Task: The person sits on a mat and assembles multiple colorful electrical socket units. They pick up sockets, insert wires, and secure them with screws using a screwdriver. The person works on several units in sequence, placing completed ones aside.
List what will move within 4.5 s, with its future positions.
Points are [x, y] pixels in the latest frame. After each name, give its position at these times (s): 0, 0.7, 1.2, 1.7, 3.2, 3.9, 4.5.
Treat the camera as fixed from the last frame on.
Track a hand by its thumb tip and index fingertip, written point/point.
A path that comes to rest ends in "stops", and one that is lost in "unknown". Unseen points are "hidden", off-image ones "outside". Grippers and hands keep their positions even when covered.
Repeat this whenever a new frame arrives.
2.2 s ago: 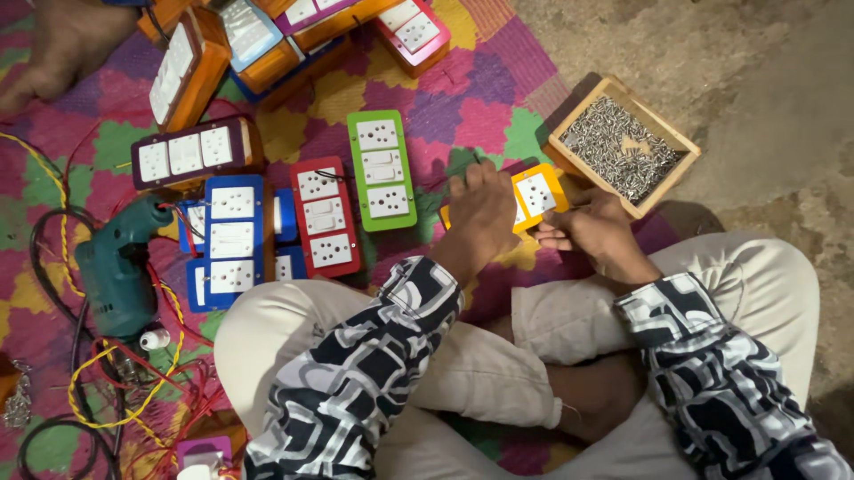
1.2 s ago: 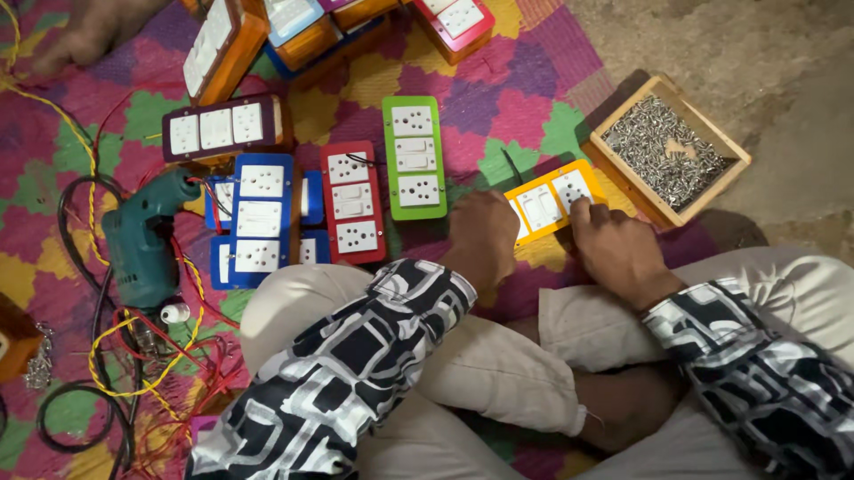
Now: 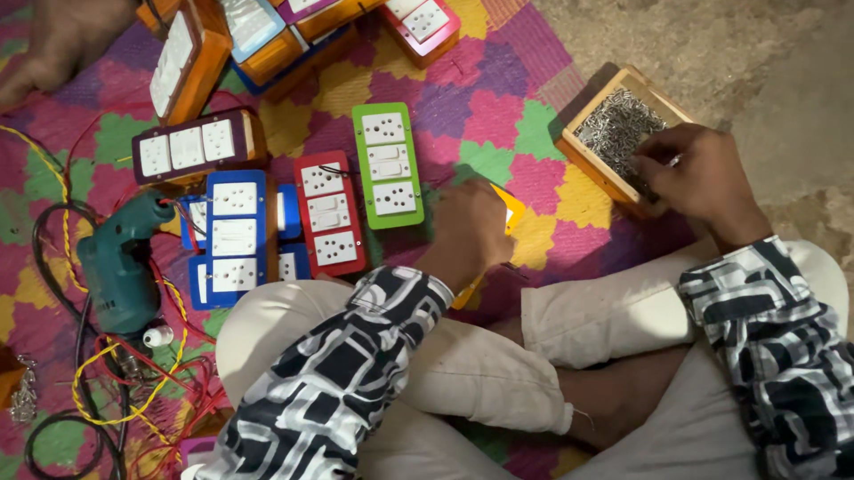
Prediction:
yellow socket box: [483, 243] [515, 241] [516, 242] [518, 242] [494, 198] [492, 195] [491, 191]
small metal screw: [674, 160] [565, 208] [555, 217] [555, 219] hidden hidden hidden
left hand: [510, 236]/[481, 200] [535, 270]/[536, 211] [533, 280]/[529, 208] [528, 273]/[533, 213] [507, 233]/[495, 177] [504, 225]/[491, 174] [508, 221]/[487, 171]
right hand: [631, 165]/[639, 153] [565, 205]/[567, 204] [553, 219]/[560, 216] [554, 223]/[565, 217] [637, 152]/[643, 146] [537, 210]/[533, 200] [539, 215]/[532, 205]

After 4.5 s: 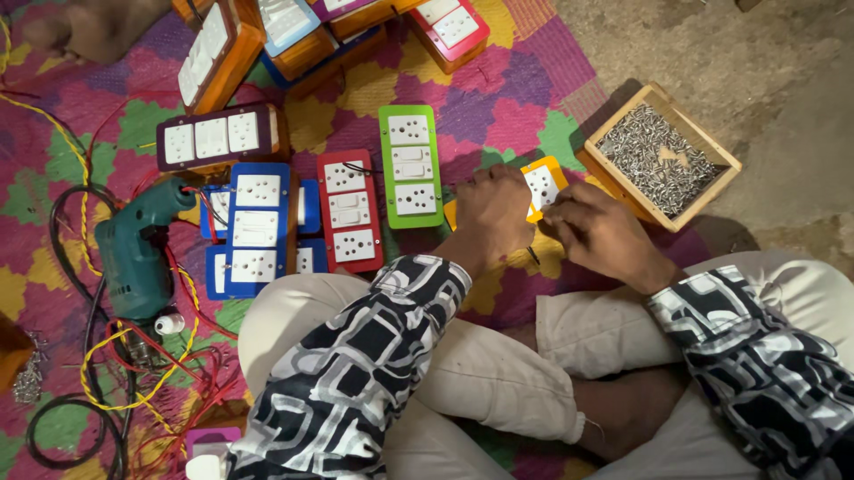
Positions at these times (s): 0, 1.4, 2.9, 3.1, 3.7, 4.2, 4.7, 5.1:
left hand: [524, 229]/[505, 178] [526, 230]/[504, 171] [529, 234]/[505, 176] [527, 233]/[503, 173] [536, 232]/[513, 183] [531, 231]/[510, 178] [534, 172]/[515, 163] [529, 166]/[516, 165]
right hand: [556, 224]/[550, 215] [557, 211]/[562, 204] [550, 214]/[557, 205] [553, 209]/[561, 206] [555, 201]/[565, 212] [553, 202]/[575, 204] [546, 201]/[564, 200] [544, 203]/[564, 203]

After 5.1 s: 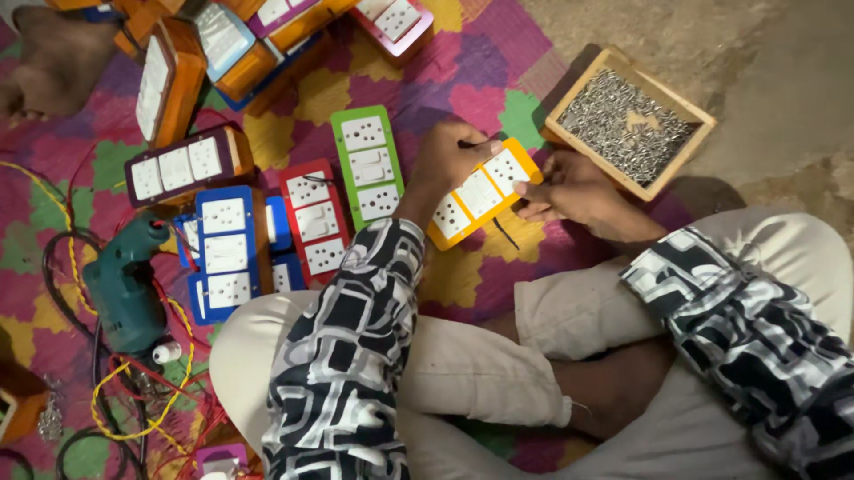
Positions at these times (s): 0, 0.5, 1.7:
yellow socket box: [479, 193] [480, 193] [420, 153]
left hand: [499, 147]/[488, 147] [501, 145]/[486, 146] [471, 174]/[419, 129]

